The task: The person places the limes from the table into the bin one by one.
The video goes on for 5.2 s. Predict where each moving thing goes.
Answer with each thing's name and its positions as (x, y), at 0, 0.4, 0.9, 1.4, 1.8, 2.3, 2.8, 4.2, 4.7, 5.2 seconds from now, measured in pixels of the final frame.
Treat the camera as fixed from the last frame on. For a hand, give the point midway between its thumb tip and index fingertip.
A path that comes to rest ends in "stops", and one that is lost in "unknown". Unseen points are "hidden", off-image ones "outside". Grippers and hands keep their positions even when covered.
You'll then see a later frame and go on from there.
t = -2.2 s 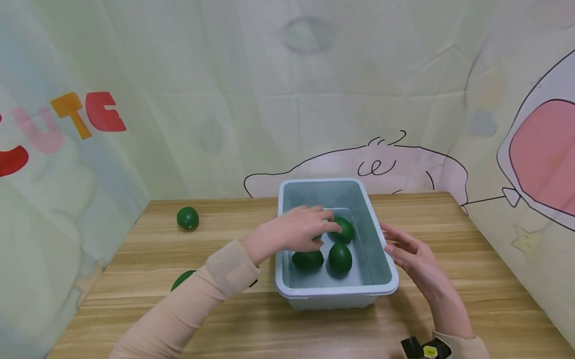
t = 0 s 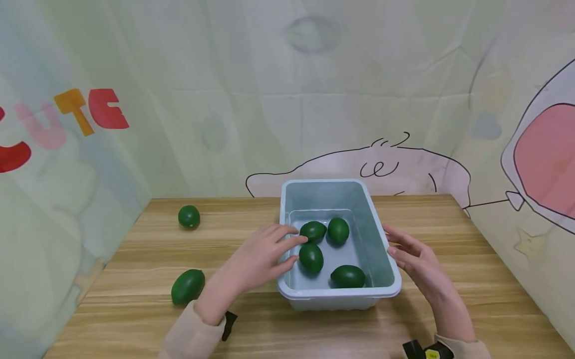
left hand: (291, 248) (286, 251) (271, 253) (251, 254) (239, 251) (221, 251) (212, 256) (198, 272) (197, 276) (197, 277)

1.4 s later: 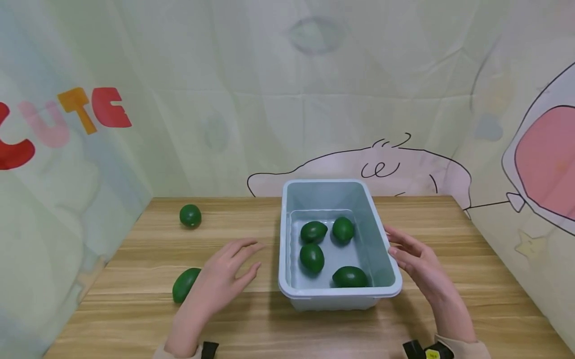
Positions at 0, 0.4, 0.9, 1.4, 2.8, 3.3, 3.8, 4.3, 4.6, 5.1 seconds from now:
green lime: (189, 285) (189, 285) (189, 285) (189, 285) (191, 284) (191, 284) (192, 283) (199, 279) (207, 276) (220, 270)
left hand: (253, 253) (240, 250) (222, 249) (214, 254) (199, 270) (198, 275) (198, 275) (205, 272) (213, 267) (224, 263)

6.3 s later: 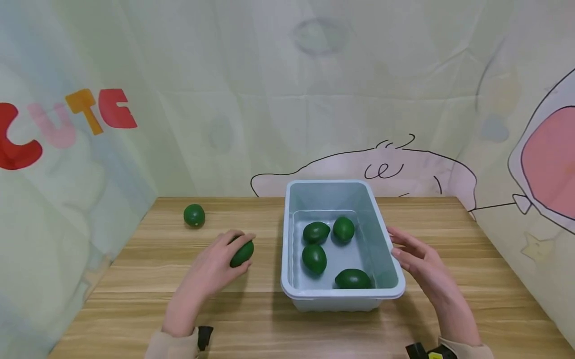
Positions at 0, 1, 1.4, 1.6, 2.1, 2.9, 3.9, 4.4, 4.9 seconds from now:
green lime: (239, 251) (254, 232) (261, 228) (264, 225) (276, 219) (297, 219) (327, 234) (333, 245) (333, 260)
left hand: (243, 248) (258, 230) (265, 226) (268, 224) (280, 219) (299, 222) (328, 242) (334, 251) (334, 254)

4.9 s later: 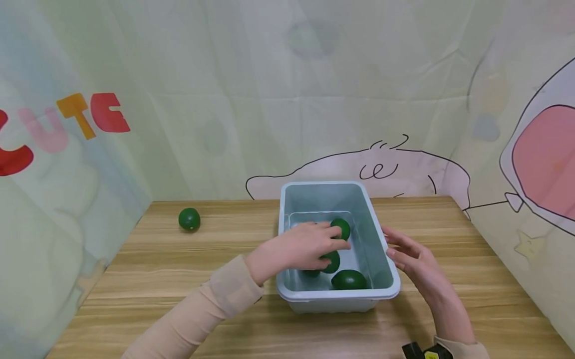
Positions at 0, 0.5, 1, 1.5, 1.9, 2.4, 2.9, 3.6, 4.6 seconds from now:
green lime: (328, 261) (324, 274) stops
left hand: (329, 255) (324, 254) (323, 254) (317, 253) (314, 255) (306, 253) (294, 250) (269, 243) (246, 239)

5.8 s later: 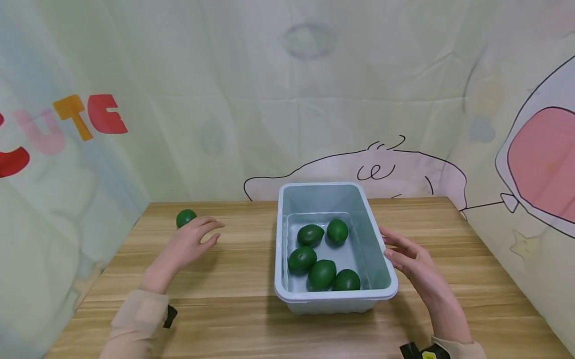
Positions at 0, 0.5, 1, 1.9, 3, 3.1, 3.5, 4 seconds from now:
left hand: (213, 229) (206, 224) (197, 218) (190, 215) (188, 218) (188, 219) (190, 220) (195, 222)

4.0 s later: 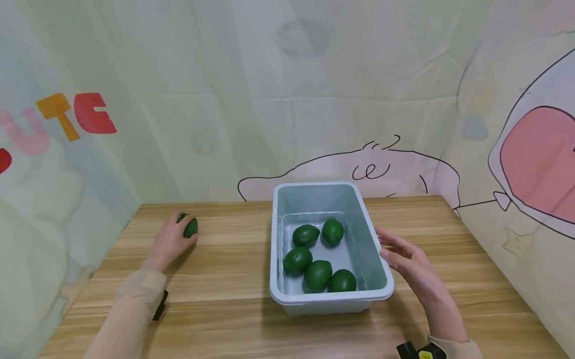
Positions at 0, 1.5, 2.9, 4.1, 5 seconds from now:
green lime: (187, 225) (211, 220) (228, 223) (247, 216) (271, 210)
left hand: (188, 223) (211, 222) (230, 225) (248, 220) (272, 217)

